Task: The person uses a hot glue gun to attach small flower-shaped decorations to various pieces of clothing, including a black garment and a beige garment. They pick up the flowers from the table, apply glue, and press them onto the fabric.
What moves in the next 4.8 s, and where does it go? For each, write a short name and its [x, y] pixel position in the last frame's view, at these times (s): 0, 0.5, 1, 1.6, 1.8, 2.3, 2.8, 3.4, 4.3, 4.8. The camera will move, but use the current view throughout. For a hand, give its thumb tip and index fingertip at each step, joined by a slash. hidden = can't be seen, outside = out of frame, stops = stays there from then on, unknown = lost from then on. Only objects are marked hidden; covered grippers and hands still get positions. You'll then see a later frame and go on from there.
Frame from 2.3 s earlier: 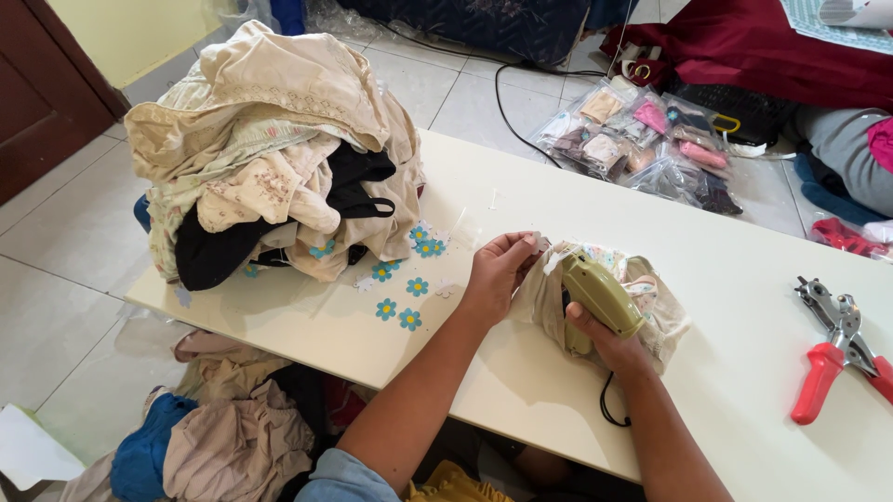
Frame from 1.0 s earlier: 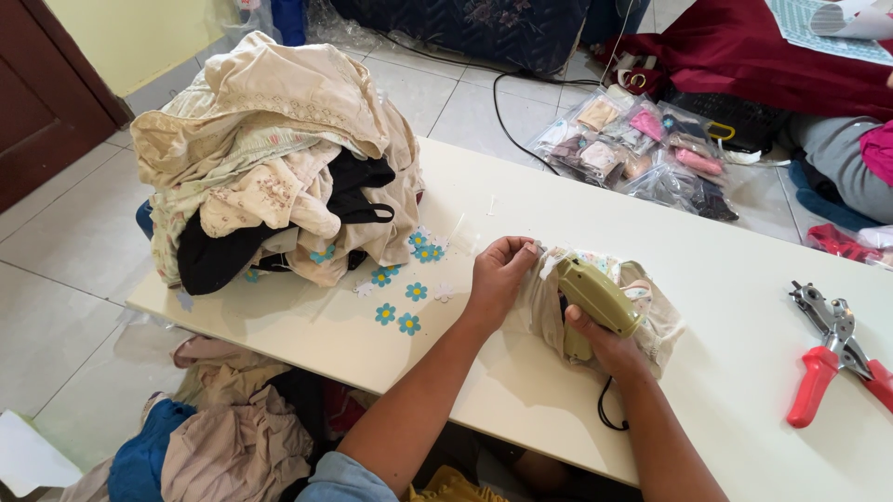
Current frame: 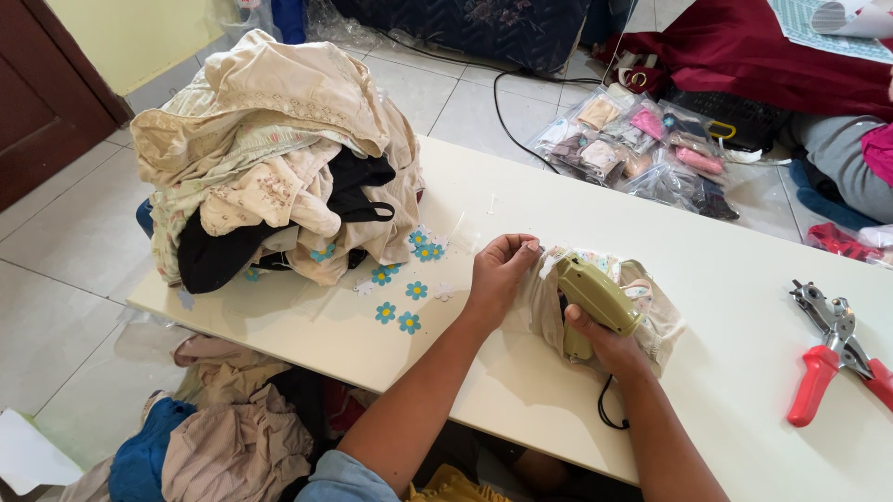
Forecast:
small paper flower tag: [534, 247] [537, 242] [537, 246] [539, 248] [539, 248] [540, 250] [541, 248] [553, 260] stops
left hand: [534, 243]/[536, 243] [530, 241]/[534, 237] [535, 246]/[537, 242] [535, 246]/[538, 247] [534, 245]/[539, 247] [534, 243]/[538, 247] [536, 245]/[537, 248] [551, 257]/[554, 253] stops

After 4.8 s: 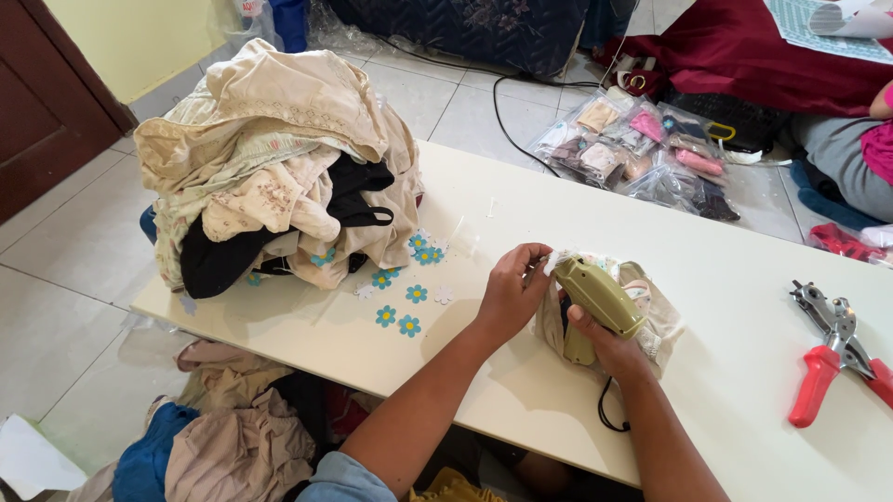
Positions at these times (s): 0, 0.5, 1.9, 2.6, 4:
olive green tagging gun: [596, 297] [596, 296] [596, 301] [598, 304] [646, 287]
small beige floral garment: [635, 307] [636, 306] [636, 308] [638, 308] [569, 299]
left hand: [547, 264]/[550, 257] [546, 259]/[548, 257] [547, 262]/[550, 261] [550, 262]/[552, 260] [505, 242]/[510, 238]
right hand: [571, 312]/[566, 296] [570, 312]/[563, 297] [569, 315]/[562, 305] [565, 316]/[561, 307] [633, 285]/[617, 275]

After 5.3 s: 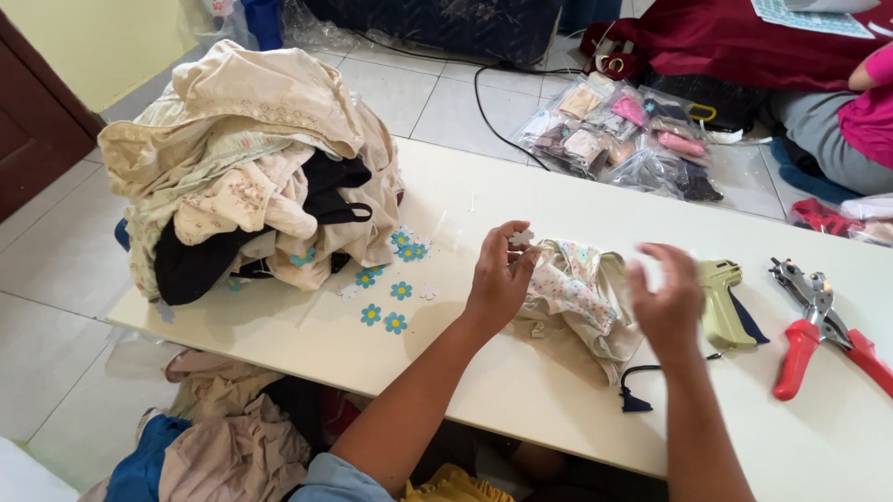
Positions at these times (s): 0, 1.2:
small paper flower tag: [522, 240] [545, 265]
left hand: [534, 252]/[524, 224] [540, 267]/[545, 256]
right hand: [639, 267]/[643, 248] [587, 247]/[582, 252]

